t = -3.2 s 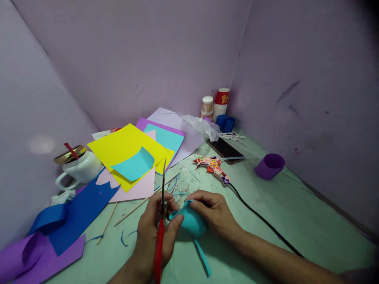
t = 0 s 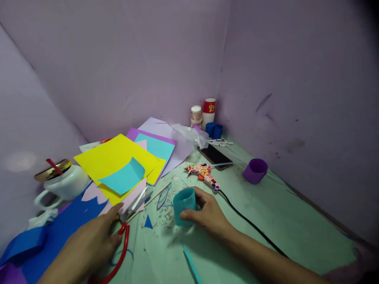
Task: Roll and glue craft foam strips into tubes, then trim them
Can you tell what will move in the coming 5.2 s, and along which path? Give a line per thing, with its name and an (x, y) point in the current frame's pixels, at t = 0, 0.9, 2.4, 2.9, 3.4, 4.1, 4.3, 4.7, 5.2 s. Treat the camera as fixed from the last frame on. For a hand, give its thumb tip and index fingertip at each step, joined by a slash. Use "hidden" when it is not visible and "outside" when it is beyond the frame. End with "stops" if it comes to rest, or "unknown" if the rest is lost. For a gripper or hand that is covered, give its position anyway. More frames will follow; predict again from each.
scissors with red and yellow handles: hidden (124, 221) (123, 216) hidden hidden (156, 221) (157, 222) stops
turquoise foam tube: (185, 206) (175, 217) (183, 208) (182, 211) (183, 207) (186, 212) (187, 213) (185, 214) (186, 216)
right hand: (177, 215)/(179, 198) (178, 217)/(175, 213) (185, 207)/(186, 205) (185, 210)/(184, 207) (187, 206)/(186, 205) (185, 213)/(180, 212) (184, 214)/(179, 213) stops

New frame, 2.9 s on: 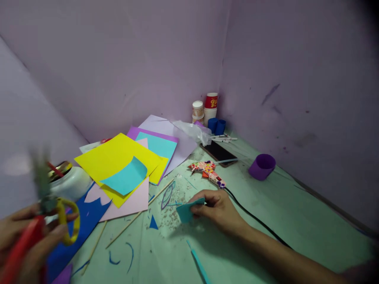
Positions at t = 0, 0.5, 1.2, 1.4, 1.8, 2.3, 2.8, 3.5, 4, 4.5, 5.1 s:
scissors with red and yellow handles: hidden hidden (162, 222) (163, 224) (164, 223) (165, 223) (165, 226) (167, 230) (129, 209) (156, 223) (159, 223)
turquoise foam tube: (188, 211) (190, 208) (193, 212) (194, 213) (192, 214) (192, 217) (191, 219) (190, 220) (188, 209) (188, 218) (188, 219)
right hand: (191, 210)/(190, 207) (193, 206)/(192, 205) (191, 214)/(186, 212) (191, 215)/(186, 214) (193, 214)/(186, 214) (191, 213)/(188, 216) (194, 214)/(186, 215) (191, 215)/(187, 214) (190, 212)/(189, 203) (186, 213)/(186, 211) (187, 217)/(184, 214)

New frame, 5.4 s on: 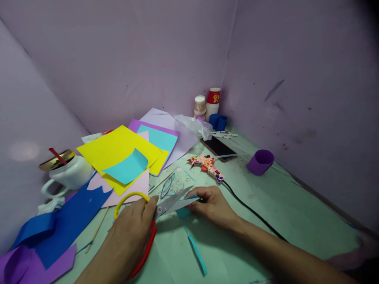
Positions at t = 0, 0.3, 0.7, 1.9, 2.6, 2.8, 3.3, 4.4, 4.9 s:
scissors with red and yellow handles: (158, 211) (157, 211) (159, 212) hidden (127, 196) stops
turquoise foam tube: (185, 207) (185, 210) (185, 209) (185, 196) (177, 207) (177, 199) (179, 203) (182, 204) (192, 189)
right hand: (185, 206)/(183, 204) (186, 205)/(183, 205) (187, 205)/(181, 204) (187, 196)/(186, 189) (191, 219)/(174, 205) (193, 194)/(188, 174) (179, 233)/(176, 180) (185, 229)/(179, 177) (194, 187)/(189, 172)

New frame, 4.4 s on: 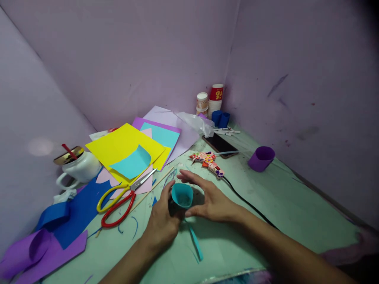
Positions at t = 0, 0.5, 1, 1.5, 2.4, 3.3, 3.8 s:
turquoise foam tube: (182, 196) (191, 182) (185, 187) (177, 184) (183, 189) (182, 195) (183, 202)
left hand: (186, 208)/(176, 182) (177, 204)/(166, 178) (170, 201)/(165, 189) (171, 192)/(172, 194) (190, 204)/(186, 191) (183, 205)/(180, 194) (179, 202)/(181, 197)
right hand: (185, 218)/(179, 172) (193, 181)/(189, 167) (190, 172)/(183, 180) (181, 200)/(185, 167) (178, 212)/(180, 179) (181, 210)/(178, 186) (183, 198)/(182, 194)

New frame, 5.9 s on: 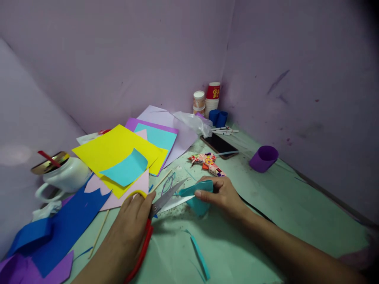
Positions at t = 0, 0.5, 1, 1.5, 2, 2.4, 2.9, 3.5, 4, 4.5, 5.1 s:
scissors with red and yellow handles: (152, 211) (156, 215) (156, 215) (156, 215) (155, 217) (155, 218) (155, 218) (160, 215) (160, 217) (156, 215) (148, 212)
turquoise foam tube: (198, 197) (195, 203) (195, 203) (195, 203) (195, 204) (196, 204) (196, 205) (192, 211) (193, 209) (189, 206) (191, 200)
left hand: (141, 218)/(156, 194) (144, 225)/(161, 197) (145, 224)/(161, 197) (145, 225)/(160, 199) (141, 224)/(159, 202) (142, 226)/(160, 205) (140, 226)/(157, 205) (143, 224)/(159, 203) (143, 226)/(159, 206) unknown
right hand: (193, 195)/(197, 197) (189, 201)/(190, 202) (190, 200)/(191, 202) (191, 200)/(190, 202) (190, 202)/(191, 204) (190, 203)/(191, 204) (191, 203)/(192, 203) (187, 206)/(185, 208) (187, 204)/(188, 210) (186, 204)/(191, 205) (191, 200)/(184, 200)

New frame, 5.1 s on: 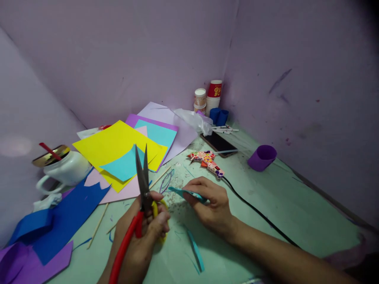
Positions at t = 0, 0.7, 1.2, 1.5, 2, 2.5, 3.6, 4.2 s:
scissors with red and yellow handles: (146, 205) (171, 202) (151, 205) (153, 207) (156, 207) (155, 209) (158, 209) (157, 211)
turquoise foam tube: (188, 195) (182, 213) (196, 186) (195, 188) (195, 192) (196, 192) (194, 194) (193, 197)
left hand: (166, 207)/(160, 198) (165, 216)/(184, 200) (143, 211)/(158, 189) (145, 216)/(159, 192) (144, 216)/(159, 193) (144, 218)/(159, 197) (147, 216)/(160, 197) (144, 219)/(159, 200)
right hand: (188, 195)/(182, 195) (181, 222)/(174, 193) (192, 191)/(193, 187) (192, 195)/(191, 192) (192, 197)/(191, 195) (191, 198)/(191, 197) (188, 199)/(188, 200) (187, 201)/(188, 198)

